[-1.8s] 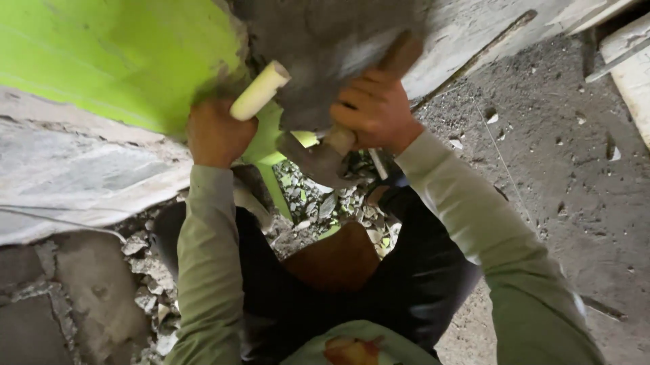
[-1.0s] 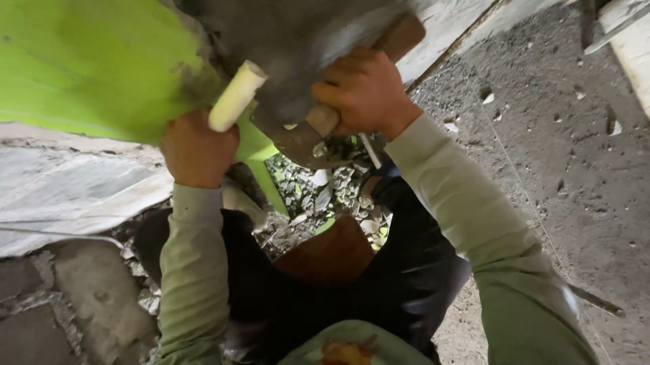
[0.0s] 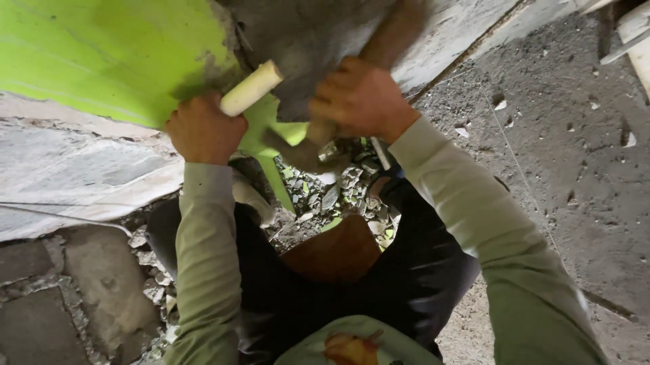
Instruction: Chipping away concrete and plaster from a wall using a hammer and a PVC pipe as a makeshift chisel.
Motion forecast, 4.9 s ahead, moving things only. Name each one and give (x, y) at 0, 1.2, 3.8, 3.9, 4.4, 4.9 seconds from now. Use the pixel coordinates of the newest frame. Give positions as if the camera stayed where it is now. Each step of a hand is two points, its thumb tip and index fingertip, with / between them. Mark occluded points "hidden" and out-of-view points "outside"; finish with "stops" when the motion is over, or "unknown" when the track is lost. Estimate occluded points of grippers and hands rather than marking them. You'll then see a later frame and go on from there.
white PVC pipe: (246, 93) (248, 88) hidden (266, 102) (247, 88) (246, 80)
claw hammer with wooden handle: (335, 114) (343, 103) hidden (346, 137) (347, 97) (337, 107)
left hand: (226, 116)/(218, 108) (231, 110)/(222, 104) (351, 156)/(340, 145) (302, 133)/(289, 124) (243, 107)/(231, 112) (246, 99)/(230, 106)
right hand: (331, 114)/(321, 99) (333, 101)/(339, 91) (298, 124)/(296, 114) (343, 140)/(330, 121) (331, 86)/(339, 86) (324, 102)/(321, 94)

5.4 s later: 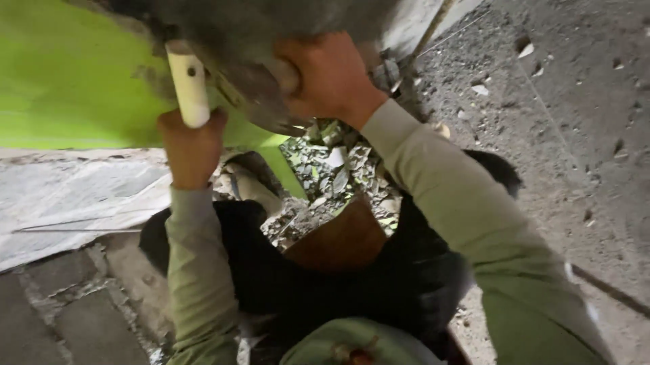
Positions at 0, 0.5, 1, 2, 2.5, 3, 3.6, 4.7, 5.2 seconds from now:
white PVC pipe: (190, 91) (196, 112) (202, 102) (212, 78) (210, 79) (225, 89) (228, 84) (247, 59) (230, 64)
claw hammer with wooden handle: (289, 77) (279, 40) (292, 78) (296, 73) (290, 89) (301, 45) (292, 40) (286, 98) (276, 107)
left hand: (220, 112)/(212, 129) (195, 128)/(187, 131) (207, 115)/(188, 118) (214, 108)/(210, 111) (200, 106)/(204, 107) (221, 113)/(211, 113) (227, 110)/(217, 106) (250, 92)/(253, 92) (238, 95)/(246, 95)
right hand: (290, 88)/(290, 65) (266, 36)/(260, 5) (286, 80)/(274, 53) (280, 73)/(292, 60) (275, 76)/(281, 75) (281, 42)/(293, 29) (256, 48)/(252, 27) (276, 112)/(264, 102) (255, 116)/(248, 90)

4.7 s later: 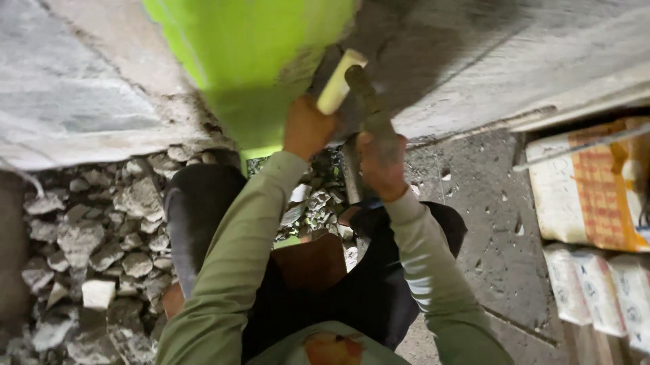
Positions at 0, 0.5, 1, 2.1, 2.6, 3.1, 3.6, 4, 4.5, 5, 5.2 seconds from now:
white PVC pipe: (336, 87) (328, 84) (319, 86) (299, 92) (301, 88) (295, 86) (297, 88) (294, 86) (286, 86) (279, 92) (285, 101)
claw hammer with wooden handle: (378, 132) (374, 134) (404, 127) (386, 141) (347, 134) (345, 133) (328, 149) (337, 142) (341, 134) (419, 133) (423, 131)
left hand: (327, 110)/(320, 110) (324, 108)/(320, 110) (304, 103)/(294, 104) (304, 109)/(289, 117) (303, 108)/(290, 114) (297, 106)/(287, 112) (294, 106)/(289, 111) (295, 106)/(287, 109) (289, 102)/(280, 108) (254, 110)/(246, 105) (280, 115)/(260, 114)
right hand: (363, 136)/(359, 126) (356, 132)/(357, 113) (382, 123)/(375, 129) (362, 130)/(373, 135) (328, 131)/(338, 115) (328, 124)/(335, 106) (319, 143)/(326, 131) (334, 132)/(329, 128) (323, 139)/(337, 158) (406, 112)/(404, 119) (409, 111)/(406, 114)

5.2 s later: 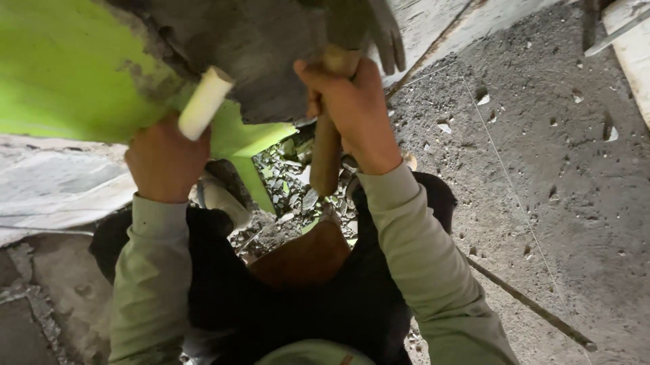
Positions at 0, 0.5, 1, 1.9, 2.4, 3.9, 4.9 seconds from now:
white PVC pipe: (202, 107) (202, 102) (193, 92) (205, 76) (204, 77) (214, 104) (226, 68)
claw hammer with wooden handle: (335, 86) (325, 94) (305, 98) (262, 121) (271, 130) (314, 79) (299, 113)
left hand: (204, 125)/(182, 132) (216, 118)/(194, 122) (208, 110)/(192, 120) (207, 102)/(204, 109) (213, 104)/(210, 115) (226, 122)/(195, 100) (230, 95)/(211, 99)
right hand: (303, 70)/(304, 75) (292, 73)/(295, 79) (262, 86)/(272, 115) (227, 130)/(237, 116) (237, 116)/(238, 99) (287, 78)/(301, 55) (268, 104)/(263, 87)

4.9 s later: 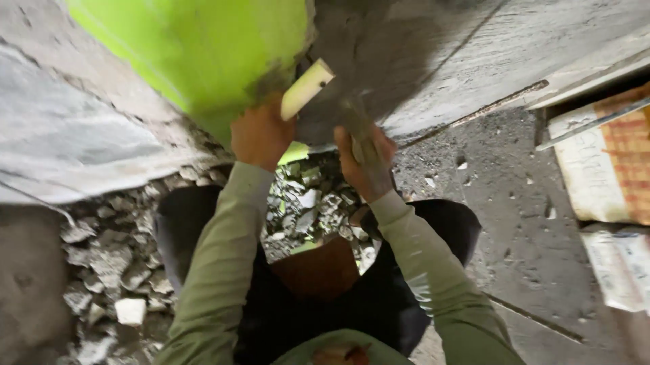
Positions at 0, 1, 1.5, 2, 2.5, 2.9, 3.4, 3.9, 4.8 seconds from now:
white PVC pipe: (302, 93) (315, 105) (300, 97) (312, 95) (322, 91) (317, 90) (312, 90) (320, 102) (303, 101)
claw hammer with wooden handle: (366, 144) (365, 136) (347, 159) (357, 152) (362, 133) (362, 125) (364, 121) (386, 126) (393, 127)
left hand: (298, 115)/(278, 113) (308, 125)/(290, 108) (296, 118)/(284, 105) (306, 115)/(293, 112) (313, 116)/(301, 113) (306, 116)/(296, 111) (313, 113)/(297, 116) (314, 124)/(307, 130) (303, 126)/(291, 104)
right hand: (340, 131)/(345, 117) (339, 128)/(347, 134) (330, 147)/(341, 151) (331, 132)/(340, 149) (337, 115)/(343, 141) (330, 116)/(338, 128) (334, 120)/(337, 133) (364, 116)/(367, 119) (375, 113)/(379, 117)

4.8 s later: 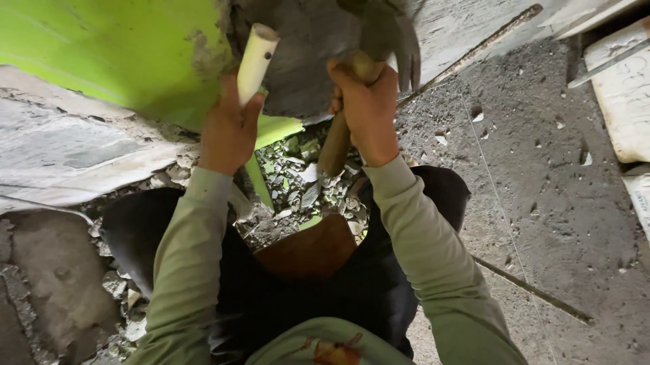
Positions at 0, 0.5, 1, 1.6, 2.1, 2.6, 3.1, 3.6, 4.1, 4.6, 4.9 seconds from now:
white PVC pipe: (253, 69) (247, 74) (252, 83) (248, 72) (252, 73) (241, 80) (236, 76) (250, 65) (249, 75) (257, 76) (246, 72)
claw hammer with wooden handle: (359, 81) (352, 81) (354, 83) (351, 82) (347, 86) stops
left hand: (259, 98)/(241, 75) (251, 100)/(240, 91) (253, 106)/(233, 83) (251, 94)/(235, 84) (254, 93)/(229, 66) (242, 97)/(225, 65) (241, 99)/(231, 83) (258, 88)/(247, 80) (251, 98)/(234, 72) (260, 96)/(242, 78) (251, 91)/(229, 69)
right hand: (334, 68)/(339, 71) (326, 68)/(331, 74) (327, 69)/(329, 76) (323, 71)/(328, 78) (324, 72)/(339, 72) (316, 73)/(326, 76) (318, 72)/(327, 81) (316, 74)/(324, 85) (324, 72)/(324, 75) (321, 71)/(327, 84) (319, 71)/(319, 79)

